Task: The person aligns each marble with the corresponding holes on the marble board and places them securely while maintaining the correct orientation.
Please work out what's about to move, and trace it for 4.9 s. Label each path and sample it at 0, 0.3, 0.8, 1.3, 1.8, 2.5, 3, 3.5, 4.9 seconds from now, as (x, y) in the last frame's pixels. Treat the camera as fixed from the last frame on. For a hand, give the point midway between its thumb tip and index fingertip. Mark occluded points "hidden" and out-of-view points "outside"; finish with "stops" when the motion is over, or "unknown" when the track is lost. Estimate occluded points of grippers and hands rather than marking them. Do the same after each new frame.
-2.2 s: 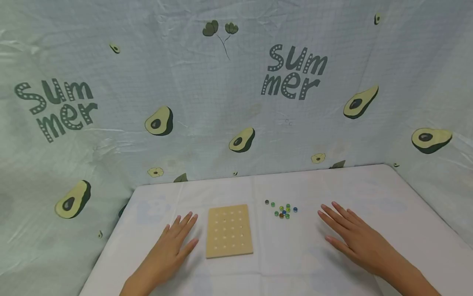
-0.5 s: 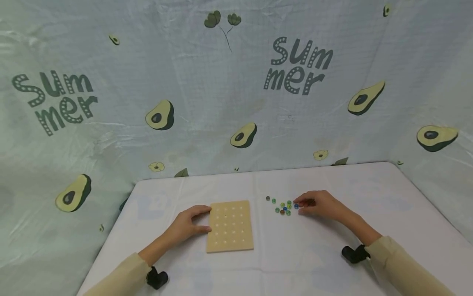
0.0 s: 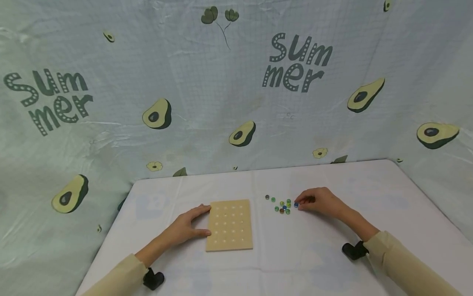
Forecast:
blue glass marble: (296, 204) (296, 204) (296, 204) (296, 204) (298, 205) (290, 202) (282, 201) (266, 201) (221, 200)
right hand: (294, 206) (294, 206) (294, 207) (294, 207) (295, 206) (288, 204) (280, 203) (265, 204) (220, 202)

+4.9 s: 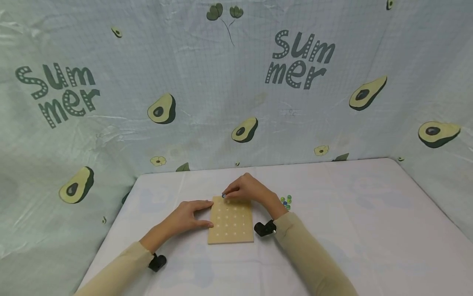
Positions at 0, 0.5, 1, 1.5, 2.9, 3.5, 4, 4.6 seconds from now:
right hand: (222, 197) (216, 199) (216, 200) (217, 200) (290, 198) (287, 199) (286, 197) (287, 193)

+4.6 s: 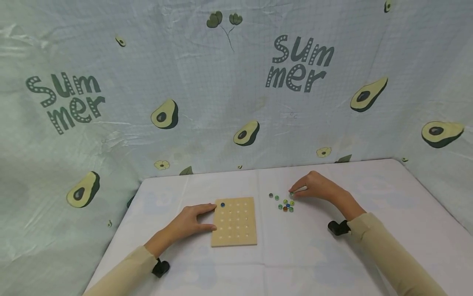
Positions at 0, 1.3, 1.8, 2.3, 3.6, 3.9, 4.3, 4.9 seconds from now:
green glass marble: (292, 196) (265, 193) (256, 196) (246, 196) (230, 201) stops
right hand: (289, 195) (263, 196) (254, 198) (244, 198) (227, 201) stops

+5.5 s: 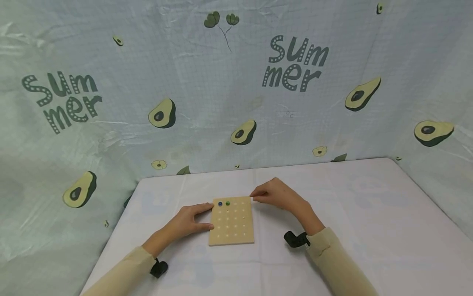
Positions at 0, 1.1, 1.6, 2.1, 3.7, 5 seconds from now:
yellow-green glass marble: (289, 200) (289, 200) (288, 200) (289, 199) (272, 194) (244, 193)
right hand: (249, 199) (288, 200) (286, 201) (287, 201) (270, 196) (242, 195)

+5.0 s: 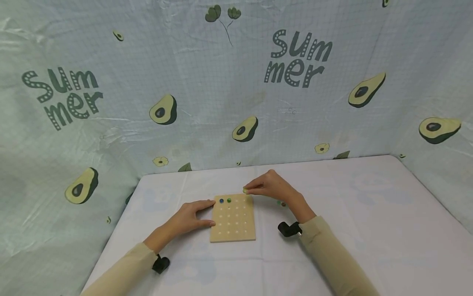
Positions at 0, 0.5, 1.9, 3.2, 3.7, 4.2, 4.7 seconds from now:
yellow-green glass marble: (245, 191) (238, 194) (236, 198) stops
right hand: (243, 192) (236, 195) (232, 198) (286, 200) (288, 207) stops

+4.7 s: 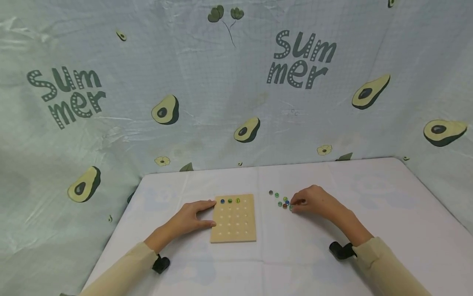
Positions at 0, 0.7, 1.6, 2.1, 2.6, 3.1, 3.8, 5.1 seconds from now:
green glass marble: (291, 207) (285, 205) (264, 199) (256, 195) (251, 194) (247, 195) (246, 198) (245, 199)
right hand: (289, 209) (282, 206) (261, 201) (254, 197) (249, 195) (243, 195) (243, 198) (241, 199)

